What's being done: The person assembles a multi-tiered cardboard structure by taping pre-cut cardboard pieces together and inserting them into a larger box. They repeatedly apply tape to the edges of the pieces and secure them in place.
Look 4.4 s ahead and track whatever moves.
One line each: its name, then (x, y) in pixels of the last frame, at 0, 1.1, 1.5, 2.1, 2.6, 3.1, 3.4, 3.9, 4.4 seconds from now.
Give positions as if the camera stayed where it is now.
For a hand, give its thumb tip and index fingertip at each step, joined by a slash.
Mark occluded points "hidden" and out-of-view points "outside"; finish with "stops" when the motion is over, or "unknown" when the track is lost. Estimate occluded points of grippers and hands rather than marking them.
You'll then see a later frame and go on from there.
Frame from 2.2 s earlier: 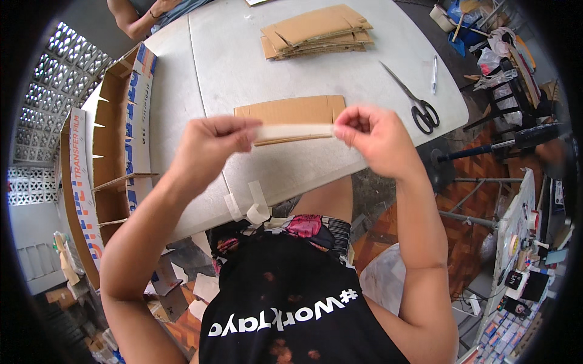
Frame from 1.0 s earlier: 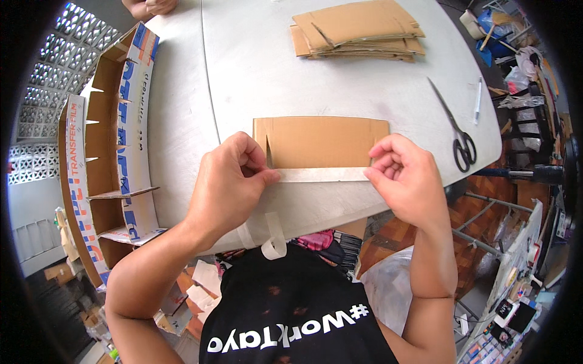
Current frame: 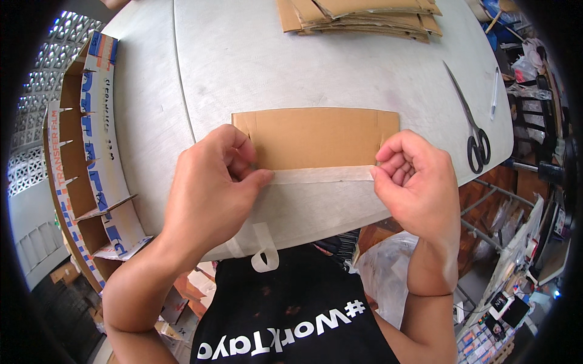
strip of masking tape: (322, 174) (329, 170) (350, 168) (352, 173) (344, 168) (332, 167) (250, 256) (281, 262) (305, 263)
slotted brown cardboard divider: (315, 140) (315, 140) (315, 140) (315, 140) (315, 140) (328, 90) (215, 140) (274, 152) (310, 180)
black-handled scissors: (472, 126) (472, 126) (472, 126) (472, 126) (473, 127) (467, 128) (471, 139) (383, 244) (383, 245)
left hand: (259, 177)/(243, 164) (281, 154)/(299, 134) (302, 166)/(352, 166) (299, 168)/(343, 169) (328, 147)/(345, 97) (321, 141)/(273, 79) (230, 221)/(173, 109) (262, 227)/(198, 105) (294, 239)/(245, 139)
right hand: (380, 171)/(386, 163) (380, 165)/(383, 160) (379, 165)/(382, 158) (378, 168)/(384, 165) (483, 146)/(488, 139) (474, 162)/(471, 139) (479, 169)/(485, 144) (354, 262)/(381, 233) (348, 257)/(378, 224)

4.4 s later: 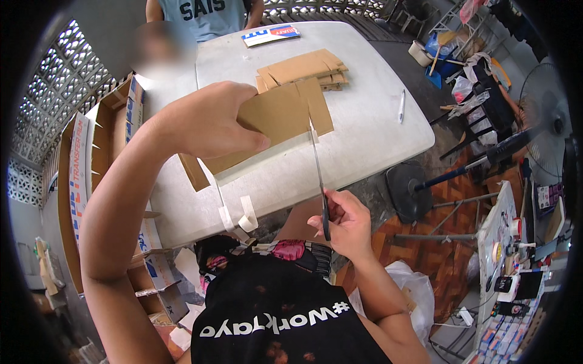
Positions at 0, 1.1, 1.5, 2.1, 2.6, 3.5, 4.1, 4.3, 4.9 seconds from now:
strip of masking tape: (266, 155) (259, 162) (266, 158) (267, 159) (270, 160) (269, 164) (271, 165) (268, 169) (272, 155)
slotted brown cardboard divider: (266, 121) (256, 126) (258, 123) (259, 127) (264, 129) (265, 133) (267, 129) (270, 128) (264, 124)
black-handled scissors: (322, 193) (357, 151) stops
left hand: (261, 141)/(245, 117) (256, 147)/(235, 132) (257, 141)/(238, 128) (261, 145)/(242, 133) (263, 145)/(246, 132) (265, 152)/(247, 138) (269, 143)/(255, 133) (269, 142)/(254, 133) (264, 138)/(249, 126)
right hand: (307, 223)/(321, 191) (296, 130)/(296, 147) (297, 144)/(303, 153) (303, 130)/(299, 139) (306, 135)/(304, 142) (303, 130)/(299, 143) (289, 141)/(288, 147) (275, 149)/(276, 155) (295, 150)/(290, 149)

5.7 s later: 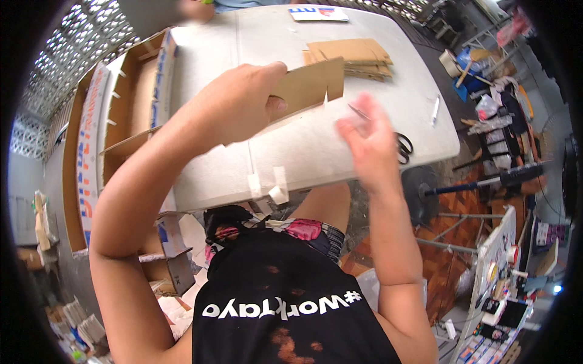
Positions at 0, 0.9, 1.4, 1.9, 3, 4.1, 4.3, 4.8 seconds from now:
strip of masking tape: (291, 120) (137, 151) hidden hidden hidden hidden hidden hidden
slotted brown cardboard divider: (293, 92) (121, 129) (113, 108) (123, 96) (139, 90) (147, 98) (146, 100) (151, 100)
left hand: (279, 103)/(272, 92) (123, 162)/(107, 139) (115, 128)/(100, 90) (122, 114)/(113, 90) (132, 110)/(119, 94) (137, 117)/(125, 101) stops
right hand: (347, 115)/(350, 101) (148, 130)/(149, 97) (147, 111)/(126, 78) (147, 95)/(128, 76) (170, 73)/(168, 66) (182, 90)/(183, 86) (183, 91)/(183, 88) (189, 95)/(183, 90)

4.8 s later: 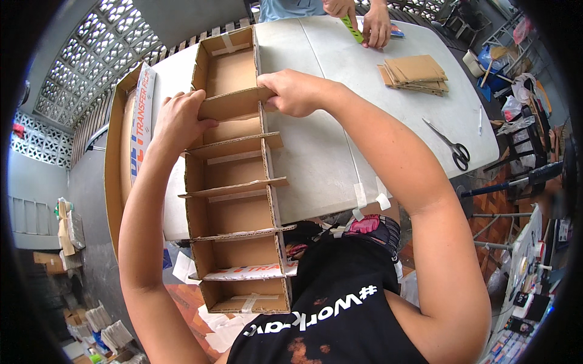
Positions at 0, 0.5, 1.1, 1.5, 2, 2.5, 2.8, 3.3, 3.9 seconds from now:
slotted brown cardboard divider: (232, 105) (219, 109) (211, 109) (211, 104) (211, 105) (213, 110) (215, 110) (222, 107) (220, 106)
long cardboard box with compartments: (231, 169) (231, 169) (236, 178) stops
left hand: (213, 124)/(198, 107) (171, 113)/(175, 105) (190, 114)/(192, 116) (196, 129)/(194, 132) (199, 130)/(194, 137) (196, 133)/(192, 138) (187, 119)/(186, 125) (196, 118)/(199, 113) (206, 101)/(209, 87)
right hand: (275, 103)/(264, 96) (240, 83)/(240, 66) (222, 105)/(231, 102) (222, 99)/(234, 93) (224, 101)/(230, 99) (227, 105)/(232, 103) (226, 107)/(233, 103) (244, 106)/(249, 104) (242, 111)/(242, 105)

